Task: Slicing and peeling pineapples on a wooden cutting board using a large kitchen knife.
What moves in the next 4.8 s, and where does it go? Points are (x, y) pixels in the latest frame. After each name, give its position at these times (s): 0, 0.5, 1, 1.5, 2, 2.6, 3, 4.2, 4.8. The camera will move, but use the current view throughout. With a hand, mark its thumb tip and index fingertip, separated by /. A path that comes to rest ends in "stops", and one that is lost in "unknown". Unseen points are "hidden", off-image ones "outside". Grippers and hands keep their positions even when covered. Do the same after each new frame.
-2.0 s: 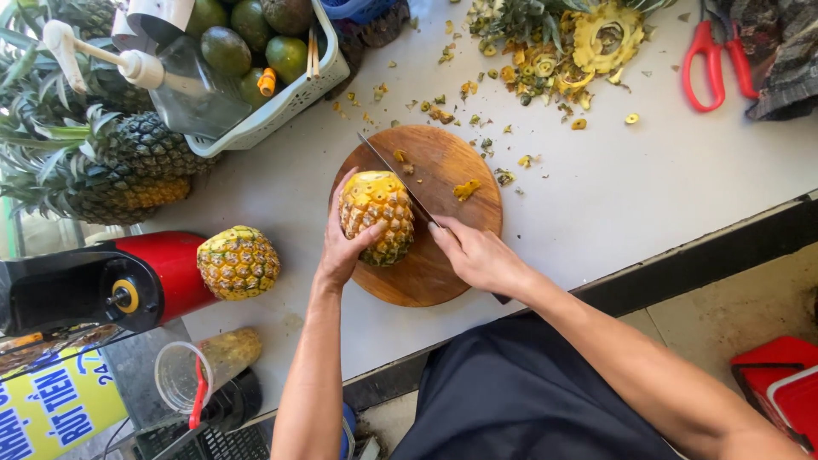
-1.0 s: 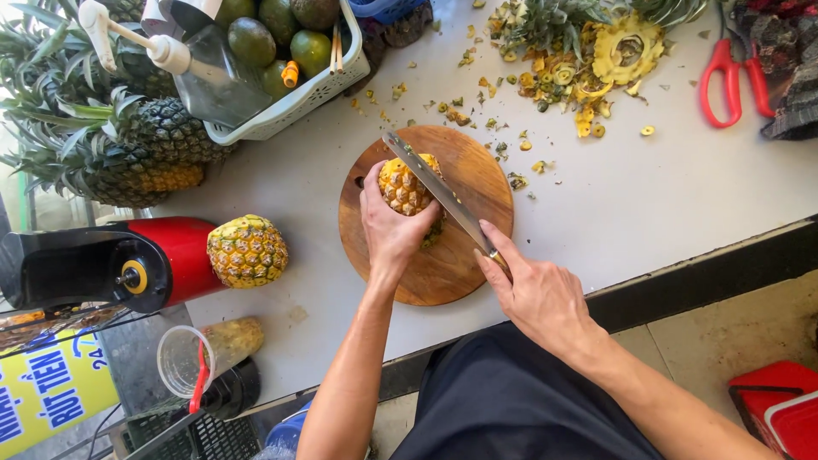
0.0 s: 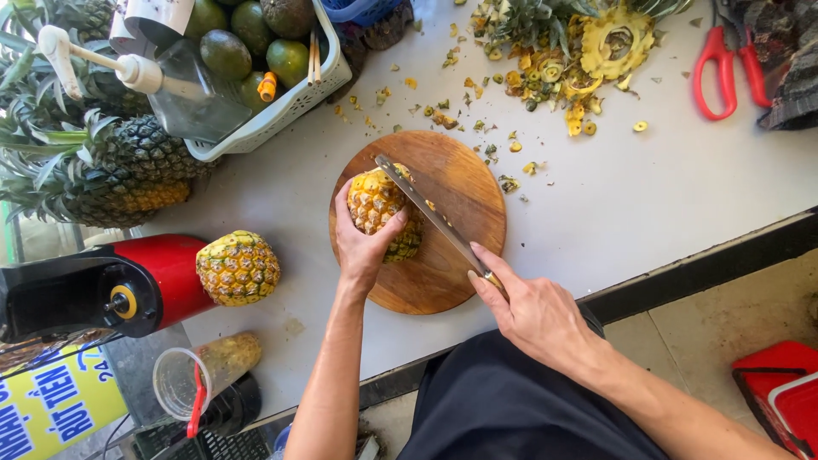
large kitchen knife: (445, 226) (428, 207) (456, 207) (493, 181) (447, 194) (428, 202) (421, 197) (467, 157) (465, 157)
trimmed yellow pineapple: (383, 211) (381, 217) (345, 222) (320, 275) (269, 337) (268, 333) (282, 269) (301, 254) (301, 254)
green pineapple: (153, 149) (153, 149) (153, 149) (153, 149) (153, 149) (153, 149) (153, 149) (142, 132) (85, 203)
leafy pineapple crown: hidden hidden hidden hidden hidden hidden hidden (100, 105) (35, 188)
left hand: (401, 215)/(354, 180) (391, 224)/(357, 177) (355, 212)/(311, 175) (352, 272)/(268, 225) (321, 321)/(249, 309) (318, 314)/(256, 306) (334, 249)/(272, 234) (171, 102)/(132, 149) (115, 175)/(66, 214)
right hand: (477, 281)/(477, 237) (451, 239)/(447, 215) (474, 242)/(477, 213) (511, 229)/(521, 205) (467, 235)/(474, 205) (449, 243)/(458, 216) (442, 236)/(451, 209) (484, 198)/(497, 165) (483, 199)/(493, 164)

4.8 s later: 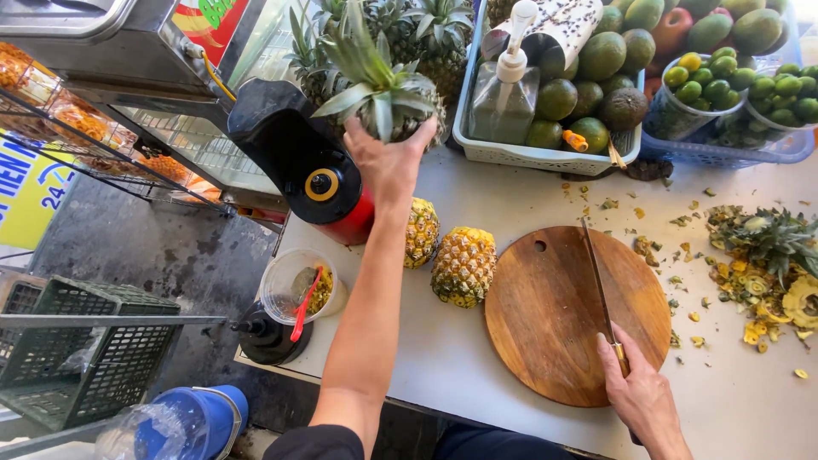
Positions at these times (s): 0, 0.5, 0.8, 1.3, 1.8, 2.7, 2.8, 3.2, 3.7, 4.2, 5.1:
large kitchen knife: (605, 307) (632, 329) (652, 358) (691, 363) (715, 334) (646, 331) (643, 352) (641, 369) (625, 325) (713, 338) (620, 326)
green pineapple: (399, 118) (582, 313) (597, 317) (618, 314) (598, 310) (603, 302) (604, 306) (603, 305) (607, 306) (602, 308) (583, 303)
leafy pineapple crown: (374, 79) (606, 257) (654, 280) (672, 272) (656, 314) (658, 308) (659, 312) (661, 318) (658, 316) (760, 325) (760, 325)
left hand: (432, 121)/(354, 105) (591, 335)/(565, 248) (606, 353)/(607, 274) (651, 308)/(601, 247) (597, 344)/(600, 272) (593, 340)/(598, 268) (590, 341)/(601, 268) (589, 340)/(599, 271) (596, 335)/(603, 269) (563, 346)/(616, 295) (571, 343)/(584, 265)
right hand: (604, 346)/(616, 327) (623, 357)/(615, 350) (644, 390)/(630, 393) (680, 400)/(656, 400) (706, 399)/(708, 364) (660, 397)/(651, 370) (659, 412)/(648, 385) (658, 421)/(646, 396) (632, 378)/(623, 362) (717, 387)/(704, 373) (635, 394)/(630, 367)

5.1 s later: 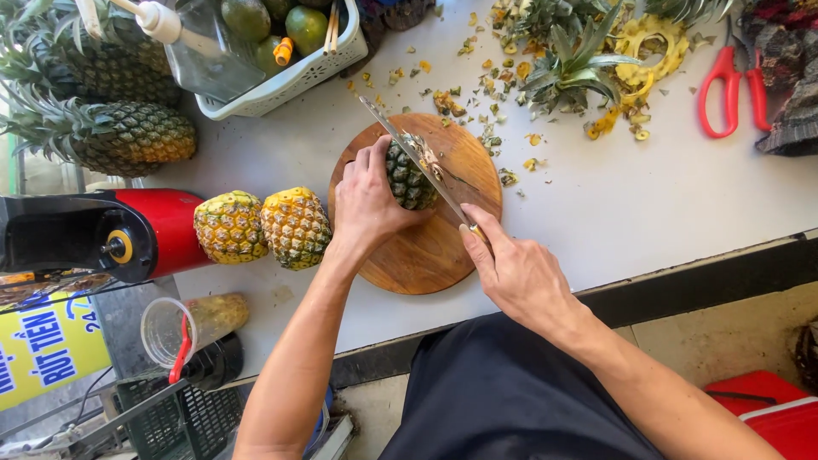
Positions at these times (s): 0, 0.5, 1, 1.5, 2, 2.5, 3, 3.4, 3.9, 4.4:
large kitchen knife: (432, 179) (445, 196) (438, 179) (453, 183) (499, 142) (451, 196) (444, 185) (450, 198) (435, 181) (487, 192)
green pineapple: (399, 176) (401, 174) (404, 173) (406, 176) (394, 185) (401, 182) (402, 182) (393, 185) (384, 190) (358, 170)
left hand: (427, 212)/(387, 135) (424, 208)/(388, 134) (419, 212)/(388, 135) (420, 213)/(390, 136) (412, 268)/(416, 202) (423, 211)/(379, 139) (421, 207)/(380, 142) (415, 200)/(377, 138) (403, 201)/(372, 140) (388, 176)/(331, 124)
right hand: (468, 236)/(470, 206) (480, 249)/(478, 219) (467, 230)/(468, 204) (473, 226)/(474, 208) (514, 207)/(521, 177) (484, 249)/(484, 222) (481, 238)/(477, 211) (483, 250)/(478, 226) (460, 228)/(455, 209) (523, 224)/(522, 202)

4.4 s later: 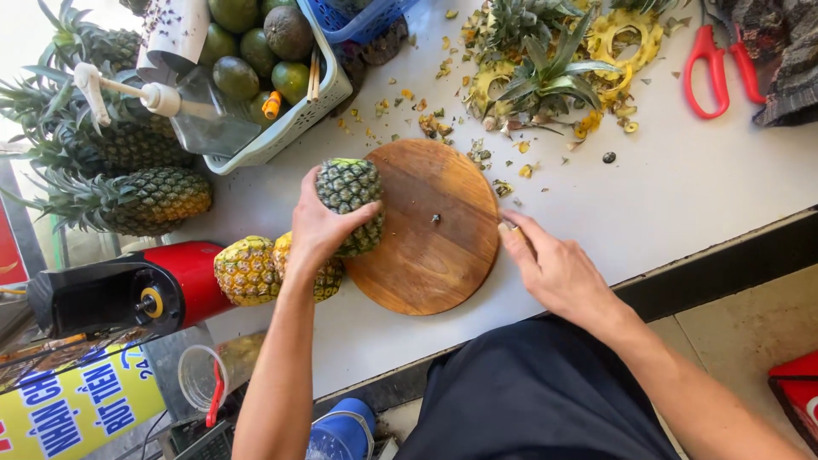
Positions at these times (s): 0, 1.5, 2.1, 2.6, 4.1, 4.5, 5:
large kitchen knife: (470, 208) (437, 199) (430, 204) (444, 208) (440, 212) (449, 210) (425, 194)
green pineapple: (349, 204) (395, 217) (380, 217) (356, 208) (391, 218) (367, 214) (391, 207)
left hand: (377, 206)/(319, 166) (409, 228)/(372, 169) (384, 223)/(367, 172) (378, 210)/(326, 172) (404, 217)/(370, 172) (353, 209)/(347, 171) (410, 204)/(364, 167)
right hand: (508, 234)/(508, 212) (469, 245)/(467, 218) (451, 237)/(449, 222) (481, 233)/(483, 209) (474, 258)/(472, 224) (493, 244)/(490, 228) (462, 245)/(465, 213)

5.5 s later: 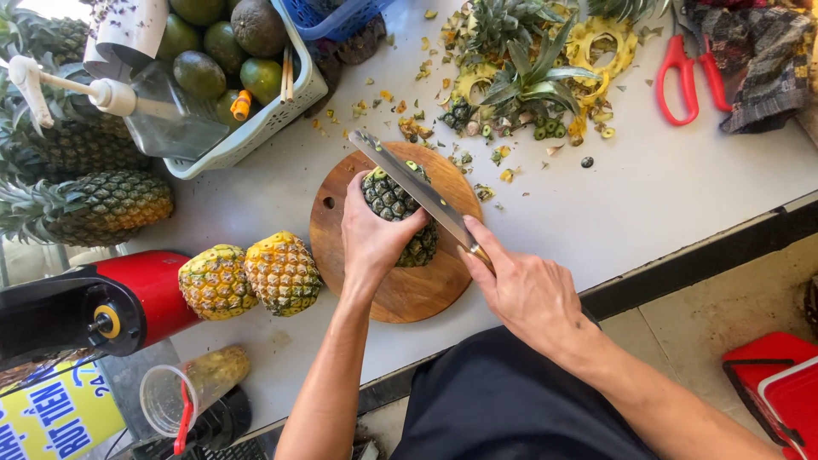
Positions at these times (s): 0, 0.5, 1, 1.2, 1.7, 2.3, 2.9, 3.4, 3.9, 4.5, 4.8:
large kitchen knife: (428, 201) (437, 205) (454, 236) (421, 198) (432, 207) (455, 219) (447, 255) (459, 202) (459, 187) (443, 214) (444, 218)
green pineapple: (399, 212) (395, 223) (394, 225) (395, 224) (392, 225) (361, 227) (333, 231) (363, 219) (393, 211) (396, 215) (399, 214)
left hand: (426, 208)/(374, 172) (418, 225)/(372, 173) (408, 232)/(373, 175) (418, 233)/(378, 175) (416, 239)/(376, 179) (342, 234)/(328, 177) (331, 232)/(295, 202) (328, 228)/(326, 243) (418, 219)/(341, 167) (417, 206)/(361, 174) (417, 206)/(359, 173)
right hand: (470, 259)/(471, 216) (478, 263)/(478, 223) (499, 300)/(494, 250) (460, 255)/(460, 215) (478, 270)/(477, 231) (485, 253)/(484, 230) (494, 285)/(488, 273) (488, 246)/(490, 234) (482, 225)/(491, 215) (478, 260)/(480, 221) (485, 274)/(485, 233)

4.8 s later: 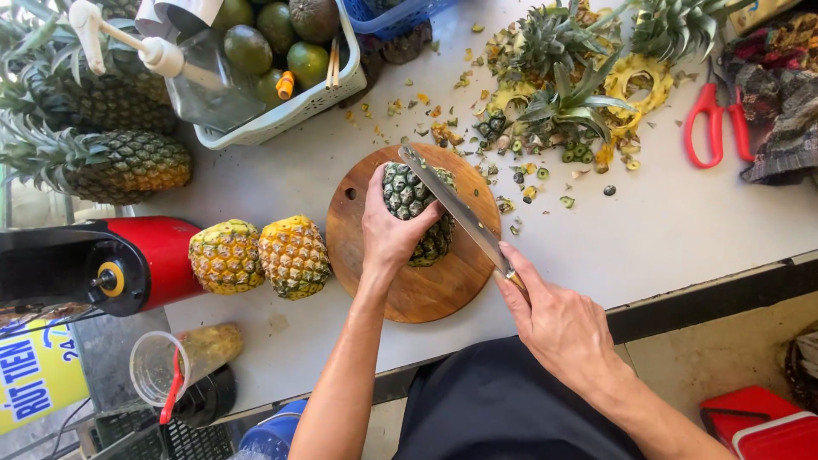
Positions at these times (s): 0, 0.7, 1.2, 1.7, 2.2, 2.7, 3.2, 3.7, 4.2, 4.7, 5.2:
large kitchen knife: (467, 220) (477, 219) (470, 229) (458, 215) (465, 216) (458, 204) (476, 218) (456, 200) (467, 217) (442, 206) (466, 217)
green pineapple: (417, 211) (414, 210) (404, 211) (399, 212) (360, 203) (422, 196) (417, 201) (412, 207) (404, 211) (393, 209) (367, 201)
left hand: (438, 205)/(382, 164) (436, 211)/(394, 161) (406, 203)/(388, 167) (403, 207)/(385, 168) (389, 206)/(329, 161) (455, 211)/(384, 160) (444, 217)/(386, 161) (437, 218)/(381, 163) (420, 222)/(377, 165) (401, 221)/(371, 163) (393, 193)/(339, 159)
right hand: (501, 280)/(504, 240) (510, 274)/(507, 244) (503, 282)/(499, 244) (482, 254)/(479, 236) (500, 246)/(500, 223) (489, 264)/(496, 227) (503, 276)/(506, 238) (485, 252)/(488, 217) (490, 262)/(485, 233) (461, 235)/(460, 221) (498, 241)/(499, 215)

